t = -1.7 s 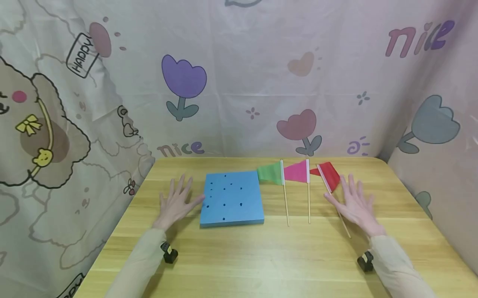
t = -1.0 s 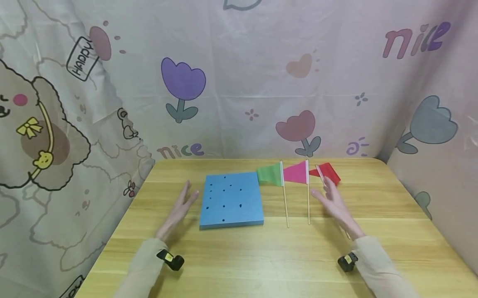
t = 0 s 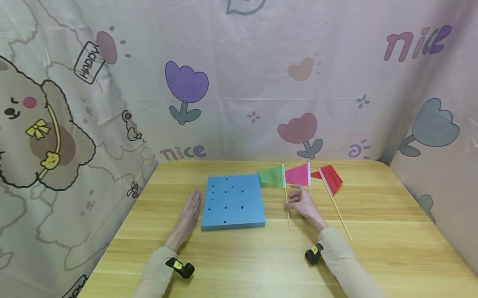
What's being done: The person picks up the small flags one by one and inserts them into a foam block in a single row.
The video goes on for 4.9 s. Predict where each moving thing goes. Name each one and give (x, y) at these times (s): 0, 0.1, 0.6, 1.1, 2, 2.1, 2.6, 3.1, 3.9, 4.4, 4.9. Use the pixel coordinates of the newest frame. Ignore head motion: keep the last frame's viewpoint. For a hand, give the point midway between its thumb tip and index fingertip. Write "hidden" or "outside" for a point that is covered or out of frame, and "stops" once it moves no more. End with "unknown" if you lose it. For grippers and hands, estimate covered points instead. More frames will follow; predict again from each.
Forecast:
blue foam block with holes: (234, 201) (234, 201) (234, 201) (234, 201) (237, 201) (238, 201) (241, 201) stops
small green flag: (277, 180) (277, 180) (272, 180) (270, 180) (269, 179) (269, 178) (274, 170) (278, 157) (258, 140) (240, 141) (229, 146)
right hand: (284, 197) (284, 198) (287, 198) (288, 202) (290, 203) (290, 203) (290, 200) (281, 194) (255, 178) (238, 178) (225, 183)

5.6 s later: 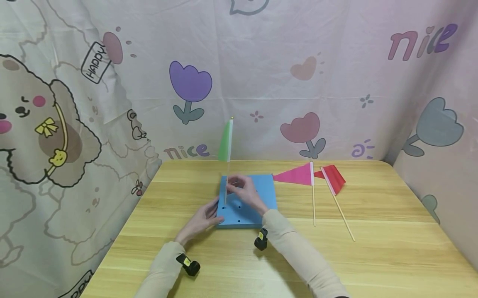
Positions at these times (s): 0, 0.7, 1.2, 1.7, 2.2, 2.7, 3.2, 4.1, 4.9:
small green flag: (226, 148) (222, 152) (220, 154) (219, 155) (215, 159) stops
right hand: (220, 185) (218, 188) (217, 189) (217, 191) (215, 194) (217, 195) (217, 195) (222, 192) (246, 193)

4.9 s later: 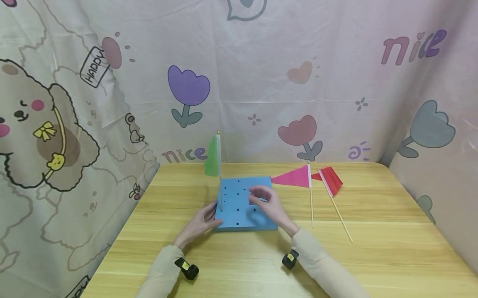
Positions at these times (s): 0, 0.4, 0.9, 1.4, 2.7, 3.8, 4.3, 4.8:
small pink flag: (302, 179) (302, 179) (302, 179) (302, 179) (289, 180) (283, 182) stops
right hand: (245, 195) (273, 193) (306, 199) (309, 205) stops

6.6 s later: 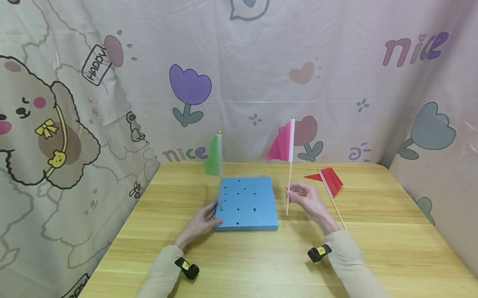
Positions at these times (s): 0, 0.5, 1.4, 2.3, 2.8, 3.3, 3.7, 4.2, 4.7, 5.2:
small pink flag: (285, 149) (273, 148) (252, 145) (237, 149) (234, 152) stops
right hand: (283, 193) (267, 191) (244, 188) (233, 191) (232, 194) (232, 195) (231, 196) (231, 196) (232, 196) (242, 196)

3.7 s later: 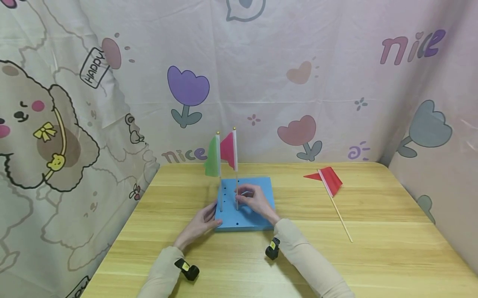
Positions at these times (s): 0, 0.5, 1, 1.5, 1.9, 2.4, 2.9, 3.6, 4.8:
small red flag: (329, 182) (329, 182) (329, 182) (329, 182) (329, 182) (329, 182) (329, 182) (329, 182) (311, 182)
right hand: (230, 196) (231, 196) (232, 197) (241, 197) (251, 200) (271, 201) (308, 201) (334, 208) (330, 211)

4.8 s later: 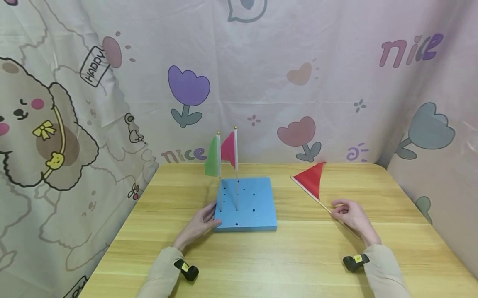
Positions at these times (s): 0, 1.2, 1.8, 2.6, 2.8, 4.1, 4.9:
small red flag: (311, 183) (298, 186) (298, 183) (293, 173) (292, 165) (279, 153) (276, 149)
right hand: (329, 212) (328, 216) (330, 214) (320, 204) (315, 202) (273, 191) (258, 187)

